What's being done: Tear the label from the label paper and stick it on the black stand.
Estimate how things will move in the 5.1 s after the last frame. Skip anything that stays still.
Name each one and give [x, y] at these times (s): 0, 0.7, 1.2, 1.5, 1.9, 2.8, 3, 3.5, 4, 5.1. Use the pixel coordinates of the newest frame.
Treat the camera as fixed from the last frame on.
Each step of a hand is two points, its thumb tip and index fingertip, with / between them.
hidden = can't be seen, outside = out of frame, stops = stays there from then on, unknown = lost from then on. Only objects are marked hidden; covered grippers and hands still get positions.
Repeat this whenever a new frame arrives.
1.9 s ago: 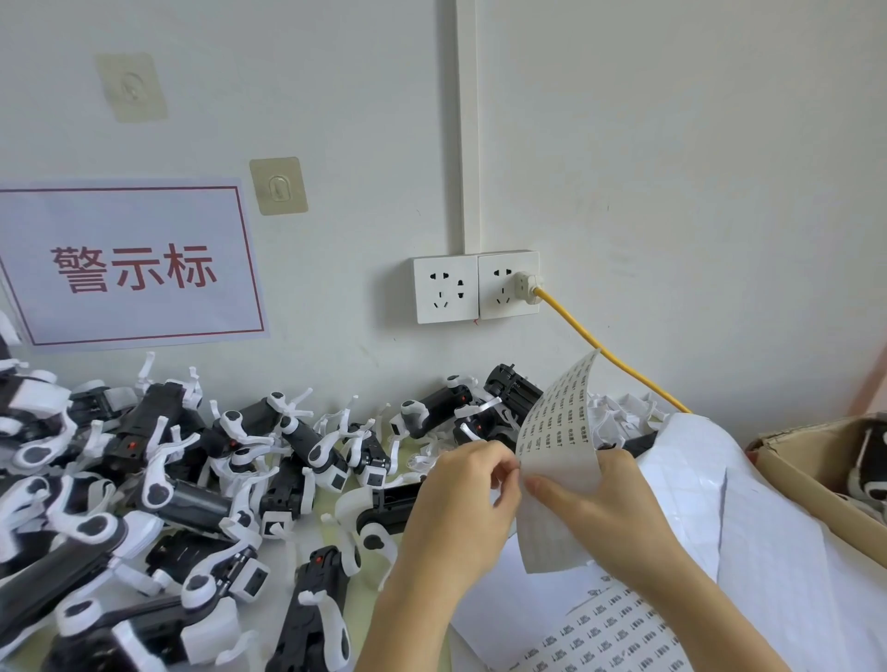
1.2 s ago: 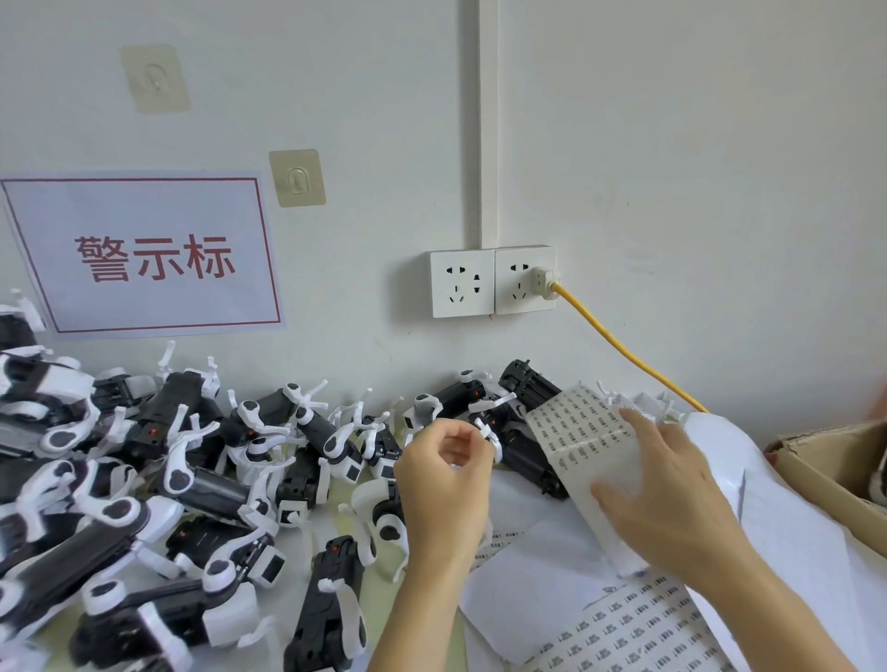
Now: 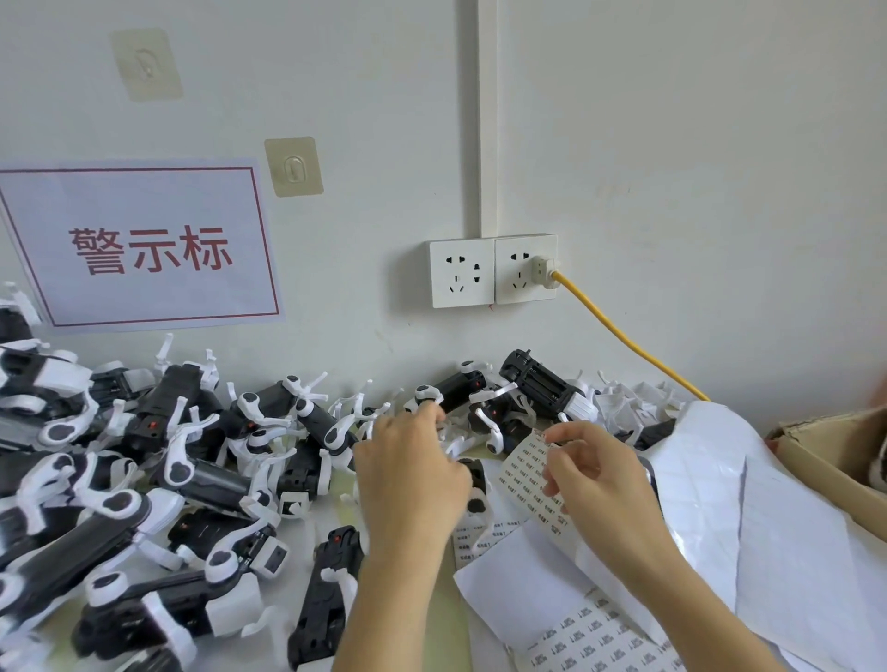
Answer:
black stand with white legs: [437, 488] [454, 444] [507, 447] [512, 448] [515, 456] [516, 455] [516, 454] [512, 452] [509, 452] [501, 449]
left hand: [431, 452]/[443, 409] [484, 443]/[443, 410] [535, 456]/[509, 393] [538, 455]/[511, 381] [546, 471]/[519, 392] [545, 472]/[529, 395] [547, 468]/[528, 396] [537, 463]/[535, 399] [543, 459]/[542, 409] [523, 449]/[522, 392]
right hand: [553, 452]/[538, 440] [538, 441]/[534, 453] [540, 436]/[539, 450] [547, 438]/[545, 446] [546, 451]/[546, 466] [551, 462]/[549, 463] [550, 461]/[549, 460] [547, 463]/[548, 460] [542, 459]/[544, 454] [547, 456]/[542, 437]

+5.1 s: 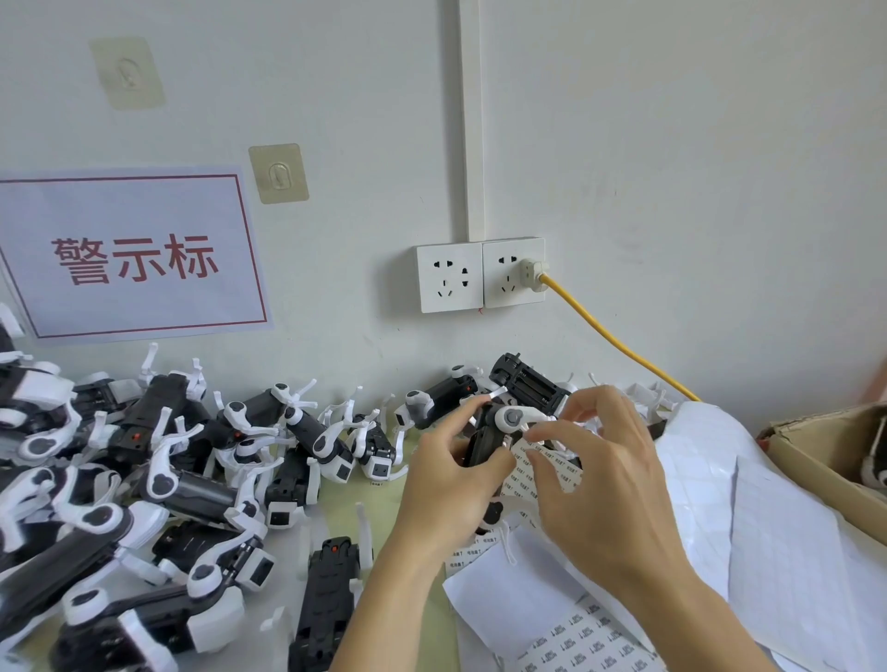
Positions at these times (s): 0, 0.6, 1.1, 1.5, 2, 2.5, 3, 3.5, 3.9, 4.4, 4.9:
black stand with white legs: [485, 454] [487, 455] [485, 461] [486, 461] [487, 459] [486, 457] [485, 458] [483, 461] [485, 461] [505, 467] [514, 432]
tiny white label: [507, 441] [503, 437] hidden hidden hidden hidden hidden hidden hidden hidden [536, 437]
left hand: [510, 454]/[509, 396] [501, 452]/[500, 388] [496, 416]/[495, 402] [501, 429]/[496, 401] [506, 429]/[495, 396] [503, 445]/[497, 392] [499, 439]/[496, 397] [505, 431]/[491, 399] [507, 455]/[496, 395] [526, 487]/[548, 406] [514, 426]/[482, 382]
right hand: [535, 460]/[529, 441] [549, 458]/[512, 426] [548, 456]/[514, 432] [542, 459]/[509, 426] [538, 458]/[509, 444] [539, 460]/[518, 443] [536, 460]/[516, 445] [535, 460]/[514, 443] [540, 453]/[522, 429] [519, 444]/[521, 383] [551, 410]/[545, 425]

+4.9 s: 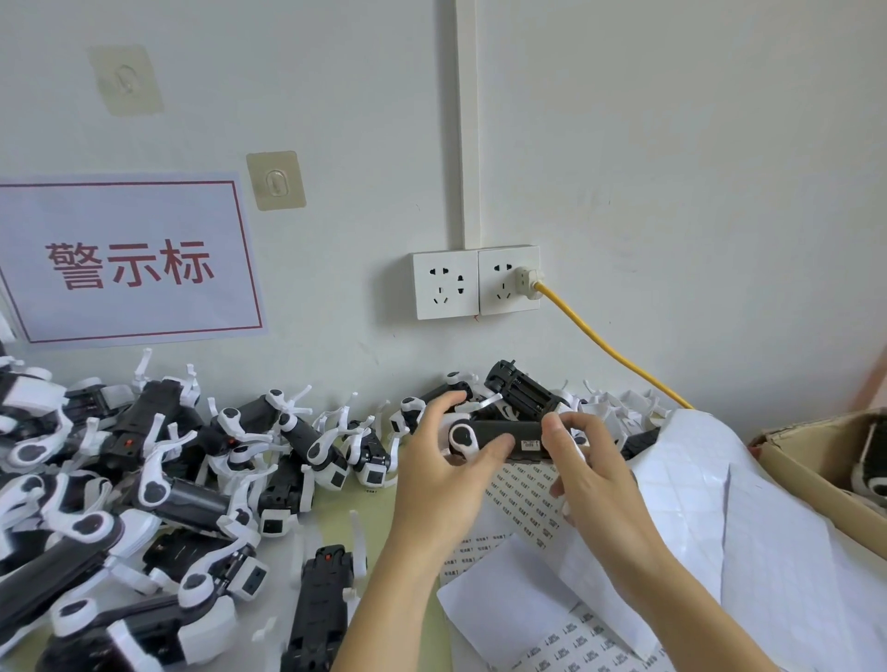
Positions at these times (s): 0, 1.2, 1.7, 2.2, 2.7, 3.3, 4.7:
black stand with white legs: [509, 439] [494, 431] [496, 435] [714, 420] hidden hidden hidden
black stand with white legs: [367, 454] [367, 454] [367, 454] [367, 454] [367, 454] [367, 454] [446, 391]
tiny white label: [531, 445] [512, 448] [514, 446] hidden hidden hidden hidden
left hand: [509, 434]/[477, 389] [452, 423]/[460, 416] [456, 411]/[456, 432] [468, 434]/[482, 451] [505, 467]/[514, 464] [335, 480]/[338, 424] [395, 398]/[423, 420]
right hand: [546, 417]/[539, 432] [528, 435]/[539, 408] [536, 447]/[531, 423] [781, 411]/[747, 423] [761, 421]/[741, 398] [656, 437]/[629, 417] [636, 448]/[606, 421]

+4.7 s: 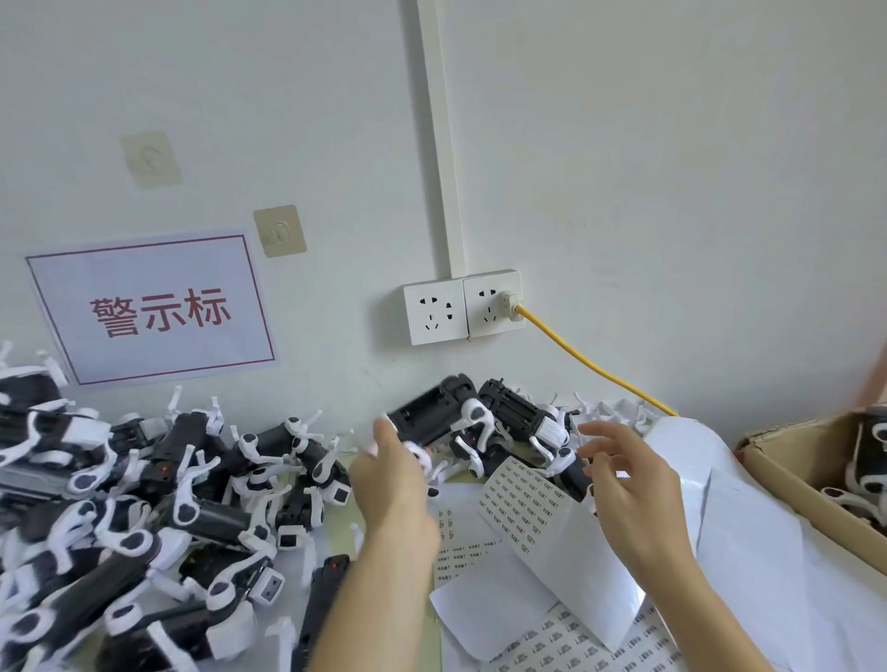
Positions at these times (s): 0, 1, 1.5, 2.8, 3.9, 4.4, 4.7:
small printed label sheet: [561, 547] [543, 529] [535, 513] [529, 542] [526, 541] [546, 524] [529, 547]
black stand with white legs: [430, 413] [412, 495] [398, 501] stops
left hand: [384, 422]/[410, 440] [386, 462]/[349, 450] [520, 473]/[522, 452] [507, 471]/[518, 478] [500, 478]/[516, 483] [476, 468]/[489, 478] [471, 467]/[482, 481]
right hand: [604, 457]/[573, 435] [528, 492]/[518, 468] [526, 478]/[507, 463] [514, 480]/[501, 493] [519, 491]/[504, 499] [569, 475]/[548, 464] [514, 496]/[483, 474]

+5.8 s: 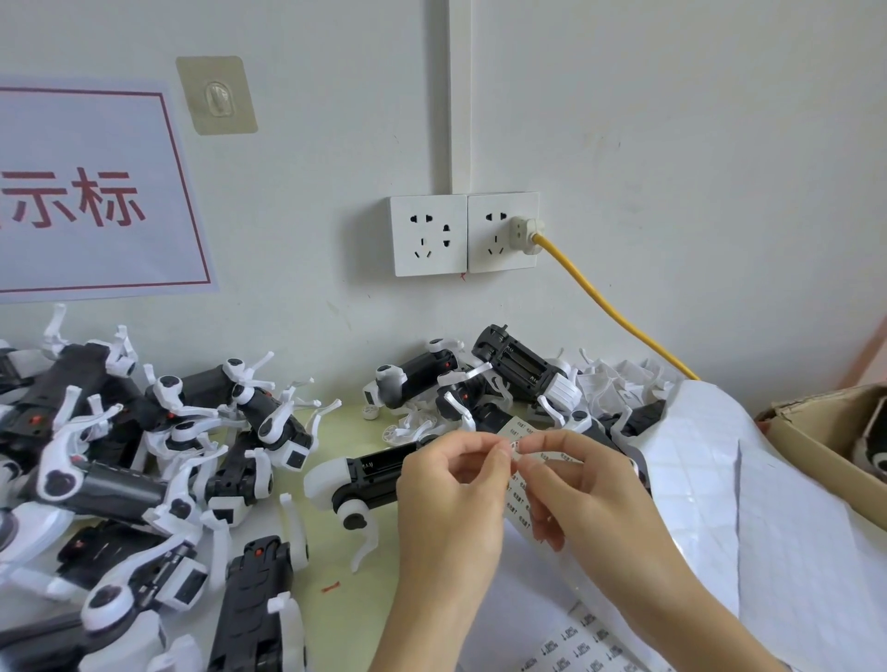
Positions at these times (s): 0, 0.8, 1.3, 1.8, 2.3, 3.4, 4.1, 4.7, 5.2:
black stand with white legs: [381, 475] [407, 462] [416, 438] [452, 432] [456, 439] [454, 443] [447, 442] [442, 438] [436, 437]
left hand: [507, 441]/[524, 426] [404, 469]/[402, 385] [423, 461]/[405, 419] [488, 446]/[480, 407] [487, 453]/[465, 386] [495, 439]/[475, 397] [482, 429]/[466, 390] [476, 435]/[461, 388] [471, 433]/[452, 383]
right hand: [519, 455]/[512, 456] [532, 448]/[525, 471] [490, 433]/[490, 443] [496, 414]/[505, 439] [489, 423]/[489, 438] [487, 429]/[483, 445] [486, 420]/[478, 435] [486, 426]/[474, 434] [481, 426]/[467, 426]

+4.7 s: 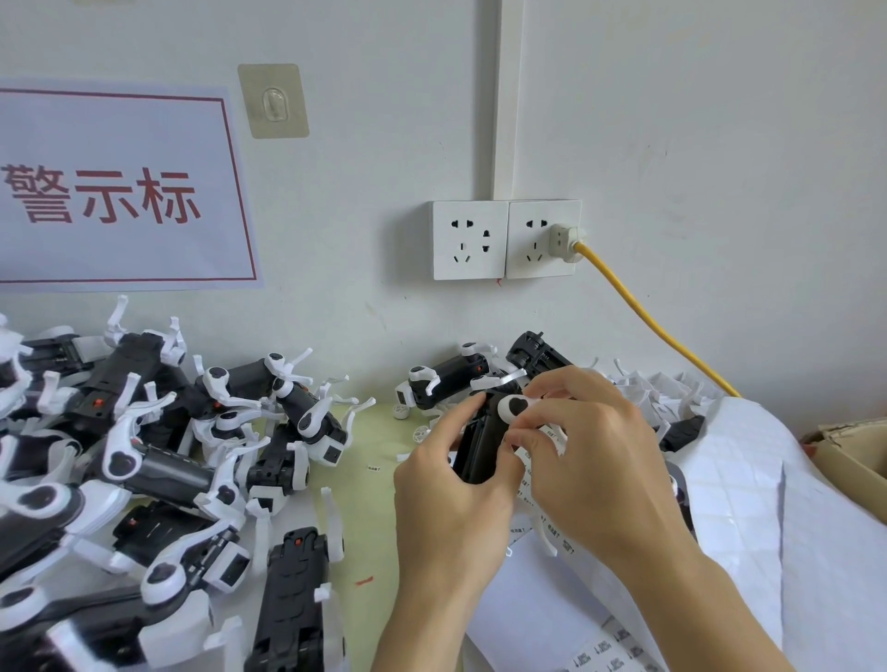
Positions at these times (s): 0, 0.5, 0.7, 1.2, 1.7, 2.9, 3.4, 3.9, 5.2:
black stand with white legs: [482, 443] [477, 442] [476, 442] [466, 438] [464, 438] [509, 448] [521, 384] [507, 406] [476, 429]
tiny white label: hidden hidden hidden [486, 424] [482, 424] hidden [543, 373] [538, 430] [502, 437]
left hand: [514, 442]/[500, 394] [509, 440]/[491, 388] [510, 438]/[488, 386] [498, 424]/[487, 380] [494, 428]/[484, 379] [520, 423]/[518, 392] [466, 391]/[485, 400] [439, 394]/[453, 373] [414, 399]/[436, 412]
right hand: [523, 433]/[512, 440] [518, 433]/[505, 432] [516, 431]/[504, 428] [538, 440]/[494, 412] [546, 441]/[488, 411] [541, 382]/[513, 383] [592, 366]/[570, 355] [566, 410]/[543, 372] [519, 426]/[512, 392]

